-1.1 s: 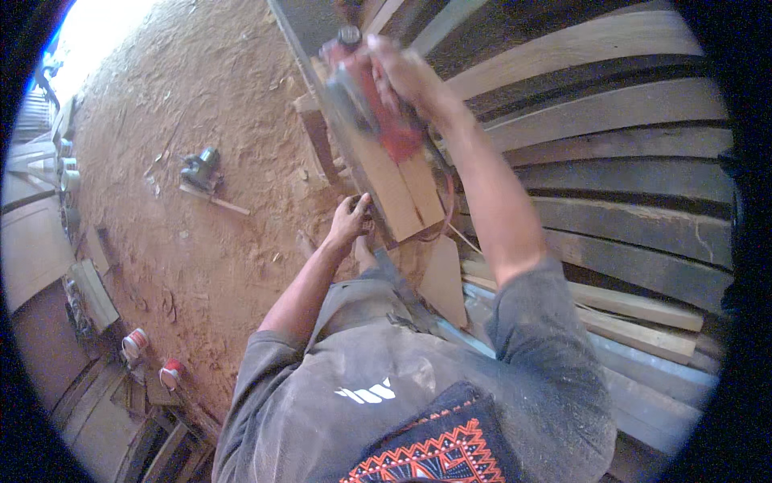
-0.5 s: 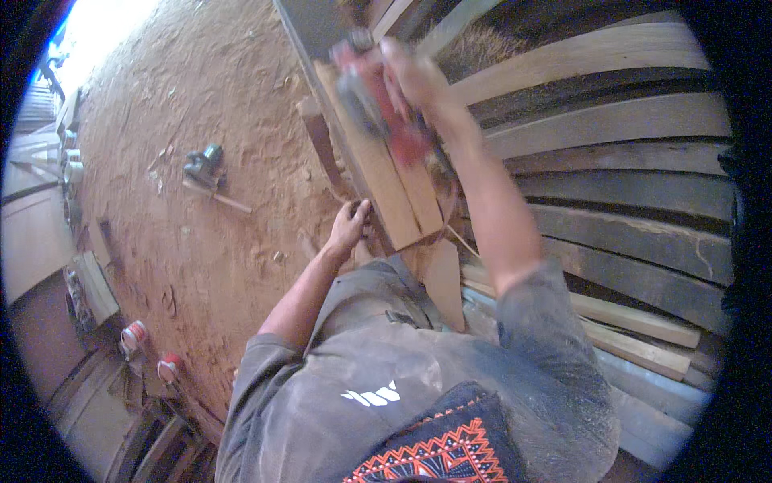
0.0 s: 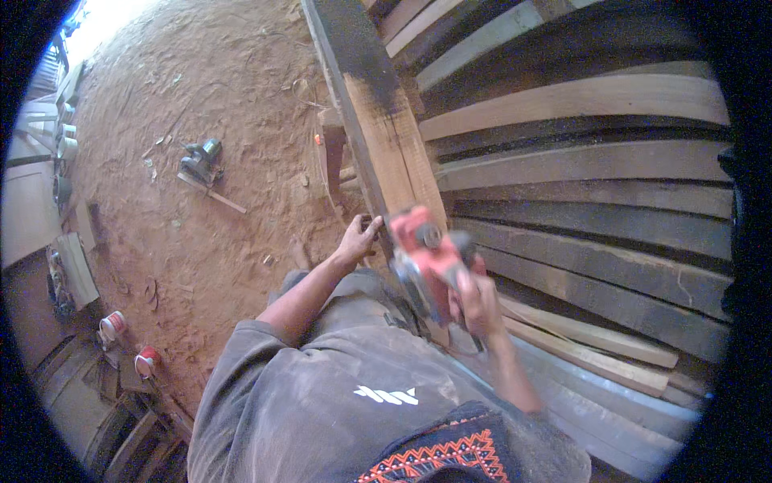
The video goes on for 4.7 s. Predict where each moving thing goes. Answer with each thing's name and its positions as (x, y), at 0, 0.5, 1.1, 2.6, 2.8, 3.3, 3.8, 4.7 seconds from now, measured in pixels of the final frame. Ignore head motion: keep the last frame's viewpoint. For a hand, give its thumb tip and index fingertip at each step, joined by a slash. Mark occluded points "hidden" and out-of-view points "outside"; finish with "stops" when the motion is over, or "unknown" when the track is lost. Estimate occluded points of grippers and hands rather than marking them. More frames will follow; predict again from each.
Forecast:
red electric hand planer: (432, 266) (395, 156) (389, 85) (378, 93) (426, 200) (409, 120) (430, 233) (430, 286)
left hand: (380, 218)/(375, 219) (385, 218)/(375, 218) (381, 216)/(374, 219) (380, 214)/(372, 215) (379, 215)/(371, 216) (380, 225)/(368, 222) (386, 224)/(374, 226) (288, 251)/(288, 253)
right hand: (459, 273)/(452, 291) (425, 143)/(407, 141) (411, 46)/(397, 78) (398, 48)/(379, 80) (456, 184)/(441, 197) (434, 86)/(415, 118) (465, 230)/(452, 255) (466, 281)/(452, 297)

